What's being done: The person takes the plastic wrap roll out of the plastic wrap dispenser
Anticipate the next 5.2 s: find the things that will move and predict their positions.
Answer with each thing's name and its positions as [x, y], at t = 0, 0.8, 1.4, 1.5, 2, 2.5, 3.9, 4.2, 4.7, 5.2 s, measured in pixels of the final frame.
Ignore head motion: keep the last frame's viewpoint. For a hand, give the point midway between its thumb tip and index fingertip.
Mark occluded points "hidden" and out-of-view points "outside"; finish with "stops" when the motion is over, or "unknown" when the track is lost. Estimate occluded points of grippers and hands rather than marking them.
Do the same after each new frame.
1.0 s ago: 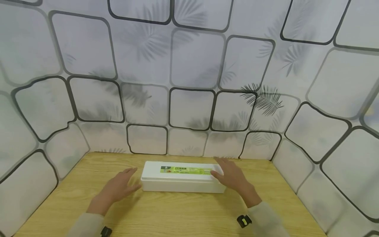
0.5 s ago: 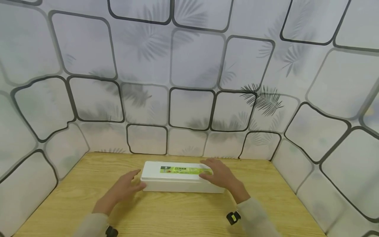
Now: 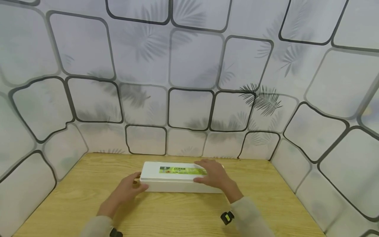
white dispenser lid with green label: [183, 172] [183, 172] [184, 171] [183, 171] [183, 172] [183, 172] [199, 166] [212, 164] [227, 165] [242, 166]
right hand: [193, 171] [185, 174] [186, 176] [186, 176] [184, 176] [184, 176] [200, 171] [212, 167] [226, 168] [239, 169]

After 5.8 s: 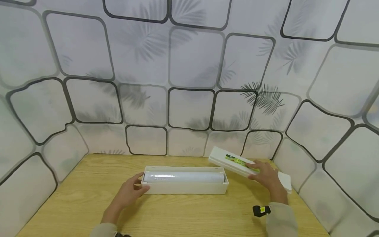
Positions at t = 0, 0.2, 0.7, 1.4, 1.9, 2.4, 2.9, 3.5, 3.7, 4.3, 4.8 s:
right hand: [247, 171] [249, 172] [246, 174] [248, 176] [249, 176] [245, 173] [229, 169] [217, 174] [213, 174] [208, 174] [206, 176]

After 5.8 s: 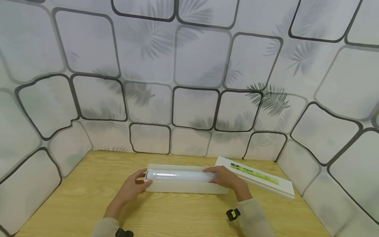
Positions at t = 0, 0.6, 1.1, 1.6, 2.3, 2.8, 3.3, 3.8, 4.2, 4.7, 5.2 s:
plastic wrap roll: [187, 176] [187, 174] [188, 172] [192, 169] [205, 188] [220, 187] [231, 195] [225, 202] [218, 205] [213, 206] [212, 207]
right hand: [206, 176] [206, 173] [204, 171] [213, 169] [228, 186] [240, 186] [252, 195] [245, 199] [239, 201] [234, 203] [234, 203]

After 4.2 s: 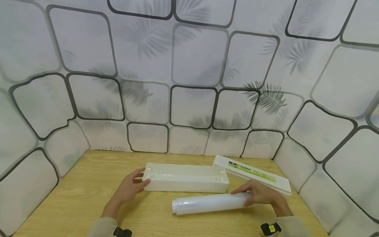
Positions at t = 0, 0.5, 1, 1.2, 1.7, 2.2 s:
right hand: [237, 199] [232, 200] [232, 201] [230, 200] stops

